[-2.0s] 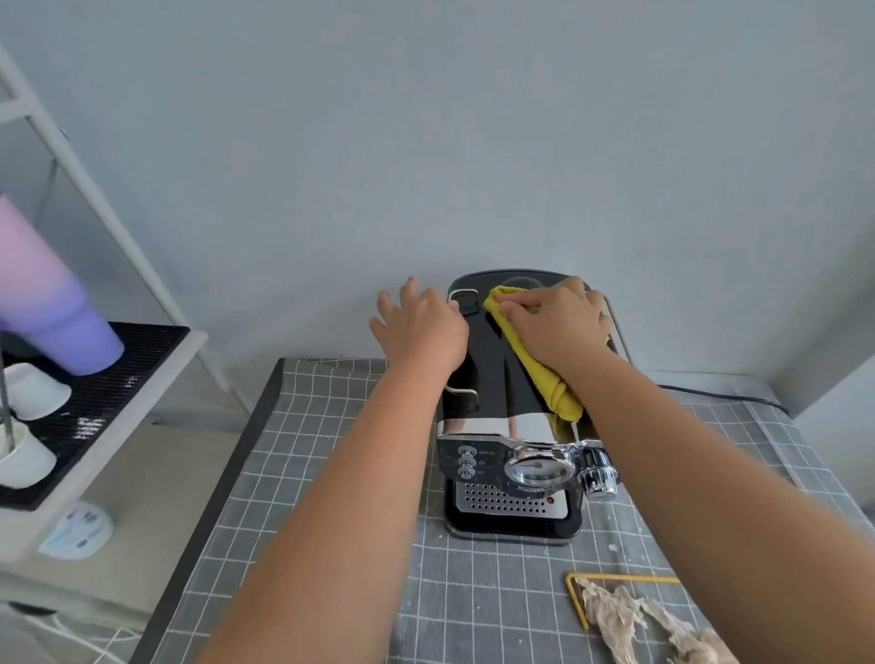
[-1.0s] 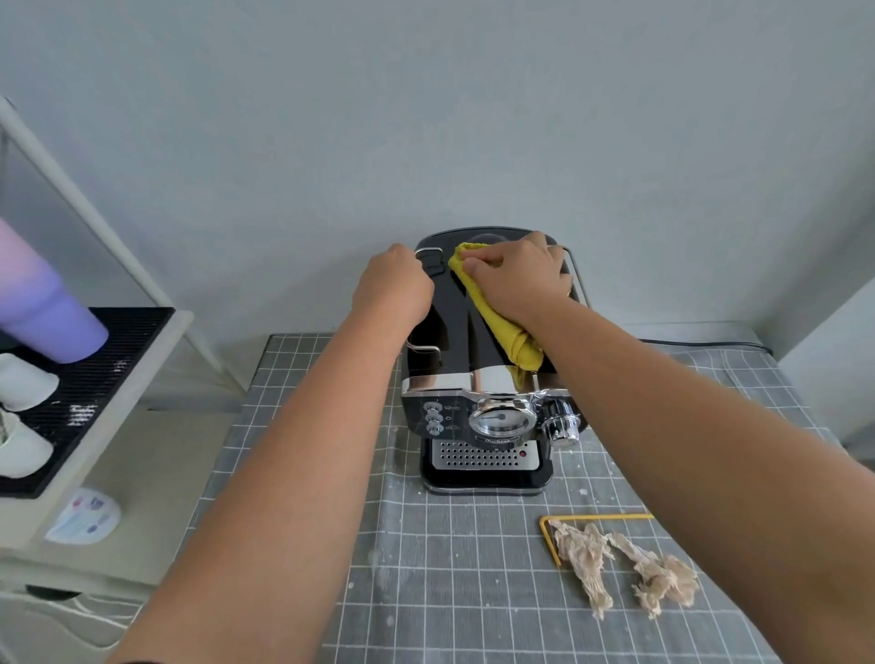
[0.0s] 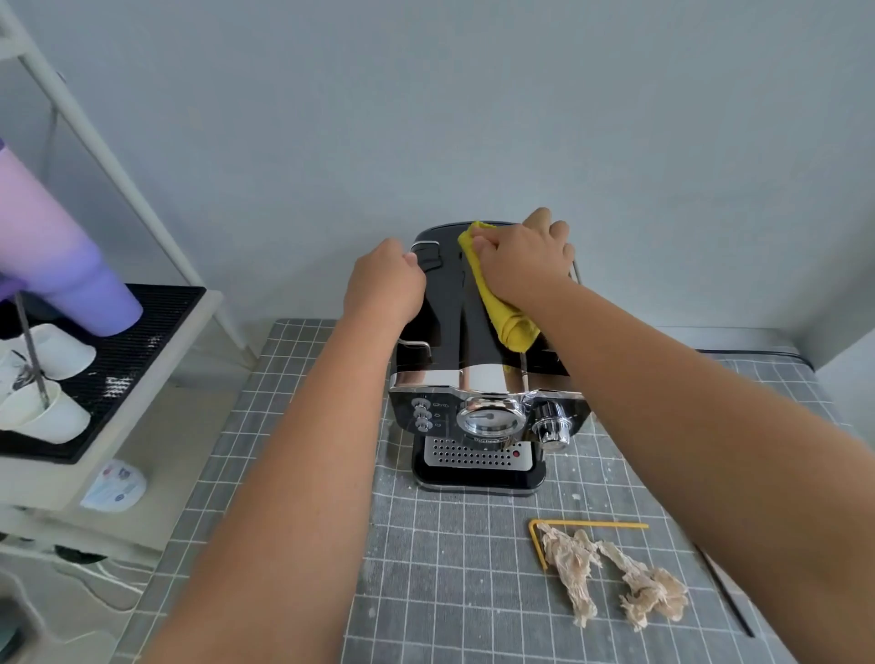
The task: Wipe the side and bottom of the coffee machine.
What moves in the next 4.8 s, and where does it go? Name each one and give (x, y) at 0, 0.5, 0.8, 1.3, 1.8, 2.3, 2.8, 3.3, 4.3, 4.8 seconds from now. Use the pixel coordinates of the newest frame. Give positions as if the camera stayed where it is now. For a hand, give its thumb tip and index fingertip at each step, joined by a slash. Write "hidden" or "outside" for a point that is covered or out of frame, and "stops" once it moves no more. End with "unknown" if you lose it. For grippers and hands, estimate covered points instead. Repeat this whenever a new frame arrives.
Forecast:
yellow cloth: (500, 301) (521, 333) (483, 336) (481, 320) (495, 307) (451, 286) (461, 333) (458, 361) (651, 363) (626, 347)
left hand: (400, 252)/(398, 270) (403, 252)/(401, 269) (374, 251)/(373, 269) (365, 238)/(365, 258) (367, 230)/(365, 252) (370, 227)/(367, 247) (373, 221)/(371, 245) (377, 222)/(374, 243) (368, 218)/(365, 228) (611, 314)/(607, 301)
right hand: (482, 230)/(479, 234) (507, 261)/(503, 266) (492, 271)/(494, 269) (493, 266)/(491, 280) (494, 254)/(496, 260) (438, 233)/(443, 240) (470, 344)/(460, 318) (430, 341)/(432, 337) (696, 326)/(672, 309) (602, 320)/(577, 273)

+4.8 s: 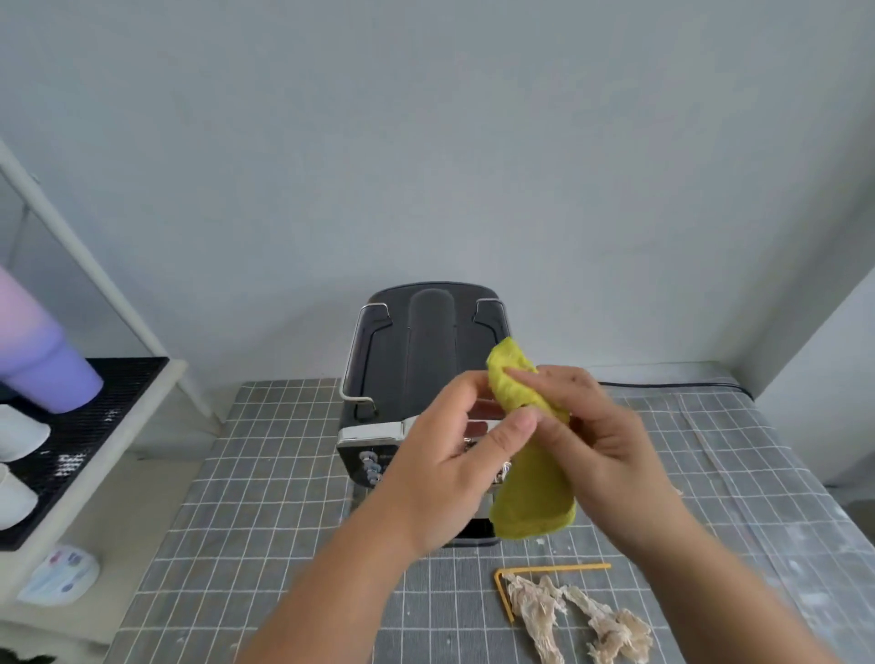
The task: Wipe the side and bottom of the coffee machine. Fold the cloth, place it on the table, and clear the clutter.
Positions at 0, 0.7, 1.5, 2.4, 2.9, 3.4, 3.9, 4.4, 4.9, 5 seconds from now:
yellow cloth: (530, 452) (460, 531) outside outside outside outside outside outside outside outside
left hand: (533, 412)/(535, 395) (437, 447)/(452, 452) outside outside outside/(175, 654) outside/(183, 660) outside (444, 601)/(455, 585) (189, 661)/(193, 649) outside
right hand: (527, 416)/(506, 376) (486, 511)/(496, 511) (298, 608)/(302, 612) outside outside/(234, 654) outside/(228, 656) (446, 658)/(426, 643) (536, 623)/(562, 585) outside/(298, 635) outside/(269, 638)

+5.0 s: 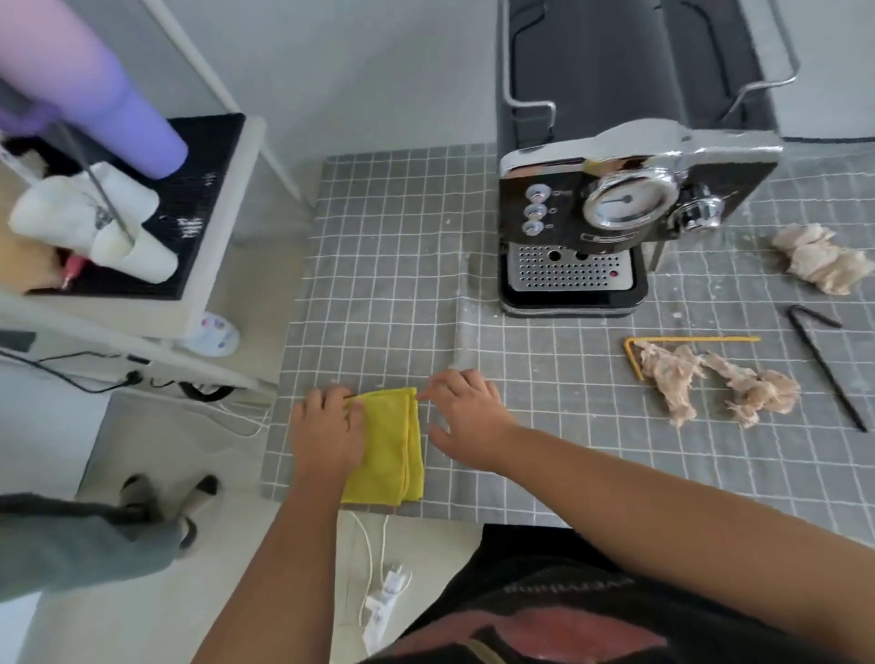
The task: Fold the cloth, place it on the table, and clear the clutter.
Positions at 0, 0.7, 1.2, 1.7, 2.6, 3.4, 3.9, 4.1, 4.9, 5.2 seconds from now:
yellow cloth: (376, 446) (524, 441) (553, 393) stops
yellow bent straw: (680, 340) (680, 340) (680, 340) (693, 341) (761, 330) (873, 395) outside outside outside hidden
black bent straw: (823, 361) (823, 361) (823, 361) (823, 361) (823, 361) (709, 423) (803, 595) (759, 599) (713, 572) (680, 565)
long crumpled tissue: (673, 376) (673, 376) (662, 368) (699, 398) (861, 297) (818, 540) outside outside (758, 613) (702, 588)
crumpled tissue with twisted tail: (760, 390) (760, 390) (760, 390) (740, 400) outside (840, 551) outside outside (765, 622) (709, 596)
crumpled tissue wad: (823, 257) (823, 257) (823, 257) (823, 257) outside (833, 536) outside outside (733, 591) (678, 566)
left hand: (354, 401)/(349, 404) (503, 394)/(500, 402) (547, 370)/(548, 354) (661, 362)/(668, 332) (784, 339)/(779, 344) outside/(847, 386) outside outside outside outside
right hand: (429, 421)/(418, 386) (546, 400)/(540, 396) (655, 365)/(667, 345) (738, 400)/(723, 391) outside outside outside outside outside outside

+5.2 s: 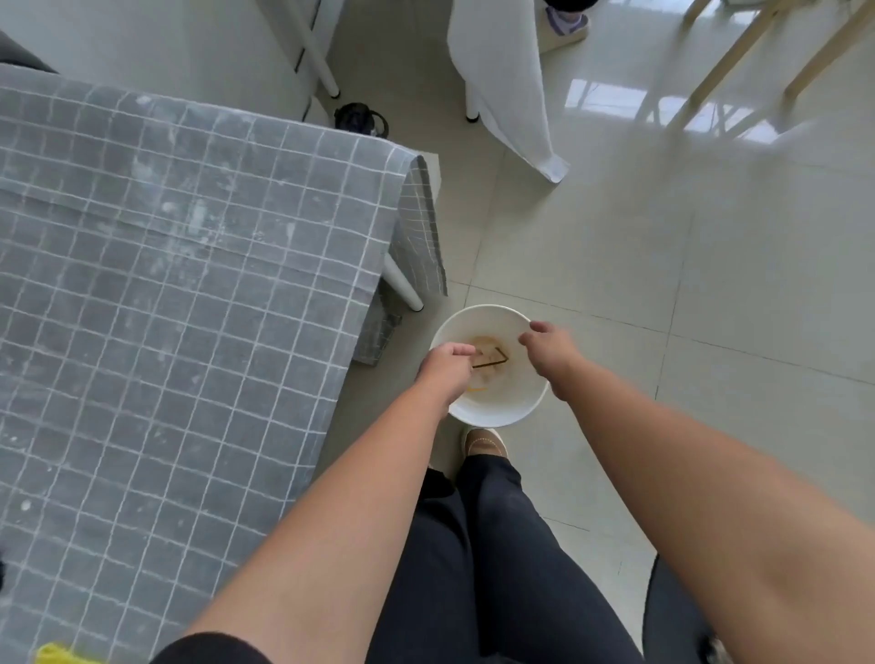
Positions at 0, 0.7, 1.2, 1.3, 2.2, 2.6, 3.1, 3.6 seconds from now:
yellow cloth: (62, 654) (62, 654) (62, 654) outside outside outside outside outside
left hand: (464, 367)/(480, 356) (208, 517)/(214, 498) outside outside outside outside outside outside
right hand: (524, 337)/(529, 325) (257, 432)/(227, 450) outside outside outside outside outside outside

